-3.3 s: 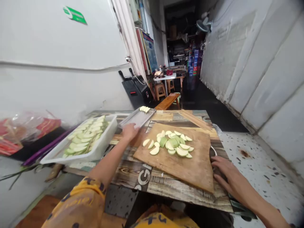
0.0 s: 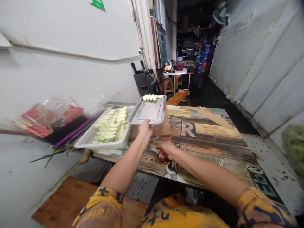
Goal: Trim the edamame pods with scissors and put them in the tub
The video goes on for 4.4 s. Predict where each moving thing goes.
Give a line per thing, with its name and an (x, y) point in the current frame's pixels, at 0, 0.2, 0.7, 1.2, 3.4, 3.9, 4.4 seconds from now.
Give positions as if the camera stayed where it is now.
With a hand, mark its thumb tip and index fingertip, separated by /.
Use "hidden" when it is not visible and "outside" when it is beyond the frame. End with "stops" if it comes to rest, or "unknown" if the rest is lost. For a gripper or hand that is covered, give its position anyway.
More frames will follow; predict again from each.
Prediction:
metal tray: (148, 110) (153, 111) (146, 117) stops
plastic bag of edamame: (295, 149) (295, 149) (295, 149) (295, 149) (214, 160) (219, 154) (213, 159)
left hand: (153, 120)/(150, 120) (157, 119)/(155, 120) (148, 122)/(148, 124) (150, 131)/(152, 130) (204, 122)/(203, 120) (191, 115)/(187, 117) (184, 117)/(183, 122)
right hand: (156, 144)/(155, 146) (164, 151)/(165, 154) (189, 197)/(187, 202) (283, 206)/(285, 194) (250, 133)/(246, 130) (253, 120)/(256, 121) (259, 144)/(256, 146)

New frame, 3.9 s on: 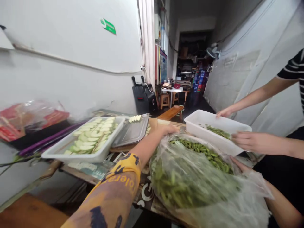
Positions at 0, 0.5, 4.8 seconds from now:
plastic bag of edamame: (202, 177) (196, 182) (201, 192)
left hand: (178, 131)/(174, 133) (171, 133)/(170, 138) (183, 144)/(181, 147)
right hand: (232, 143)/(235, 144) (239, 169)/(237, 170) (205, 145)/(203, 145)

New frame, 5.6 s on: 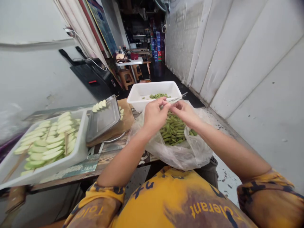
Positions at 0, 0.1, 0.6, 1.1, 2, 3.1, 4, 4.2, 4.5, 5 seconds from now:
plastic bag of edamame: (177, 136) (177, 136) (177, 136) (174, 130) (171, 123) stops
scissors with pale green handles: (173, 101) (173, 95) (169, 93) (193, 121) (232, 110) (180, 121) (183, 119) (183, 117) (182, 116) (185, 114)
left hand: (168, 104)/(170, 106) (166, 102)/(167, 104) (169, 106)/(167, 106) (169, 137)/(166, 118) (136, 125)/(136, 120) (171, 113)/(172, 117) (169, 105)/(167, 107) (170, 107)/(166, 107) (172, 107)/(171, 107) (167, 110)/(169, 106)

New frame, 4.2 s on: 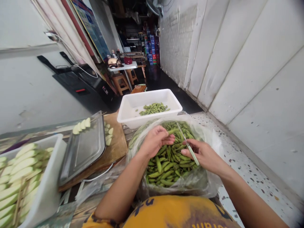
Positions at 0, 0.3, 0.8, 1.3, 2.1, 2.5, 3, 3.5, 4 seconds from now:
green edamame pod: hidden hidden hidden hidden (174, 130) (177, 131) (168, 130) (163, 136) (162, 136)
left hand: (170, 132)/(166, 132) (174, 133)/(172, 131) (167, 134)/(169, 128) (175, 136)/(175, 137) (172, 128)/(170, 133) (175, 130)/(172, 137) (166, 128)/(162, 131) (175, 133)/(176, 140) (176, 136)/(176, 143)
right hand: (181, 150)/(182, 147) (180, 149)/(180, 148) (183, 148)/(185, 150) (185, 148)/(186, 148) (180, 147)/(183, 152) (183, 145)/(184, 154) (184, 144)/(184, 148) (180, 156)/(183, 153) (182, 154)/(181, 155)

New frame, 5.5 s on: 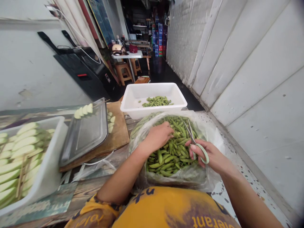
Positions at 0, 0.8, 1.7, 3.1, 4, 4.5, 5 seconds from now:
scissors with pale green handles: (194, 144) (191, 144) (190, 147) (196, 144) (188, 148) (188, 149) (187, 145)
green edamame pod: (175, 134) (180, 132) (175, 124) hidden hidden hidden hidden
green edamame pod: hidden hidden hidden hidden (171, 133) (170, 132) (178, 130)
left hand: (173, 135)/(174, 137) (178, 132)/(177, 140) (181, 126)/(176, 127) (165, 142)/(166, 140) (178, 136)/(177, 141) (180, 136)/(174, 138) (182, 128)/(174, 131)
right hand: (189, 145)/(186, 148) (186, 148)/(185, 151) (185, 150)/(182, 151) (193, 144)/(186, 148) (181, 150)/(186, 160) (181, 150)/(184, 157) (182, 145)/(182, 155)

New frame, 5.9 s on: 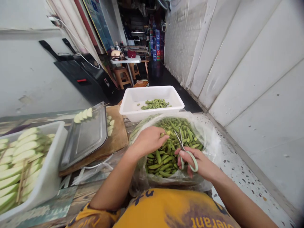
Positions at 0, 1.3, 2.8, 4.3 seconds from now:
green edamame pod: (168, 134) (174, 128) hidden hidden
left hand: (168, 138)/(163, 143) (179, 128)/(174, 131) (180, 139)/(179, 141) (179, 132)/(173, 135)
right hand: (178, 151)/(176, 157) (179, 144)/(175, 152) (179, 151)/(179, 157) (180, 149)/(175, 152)

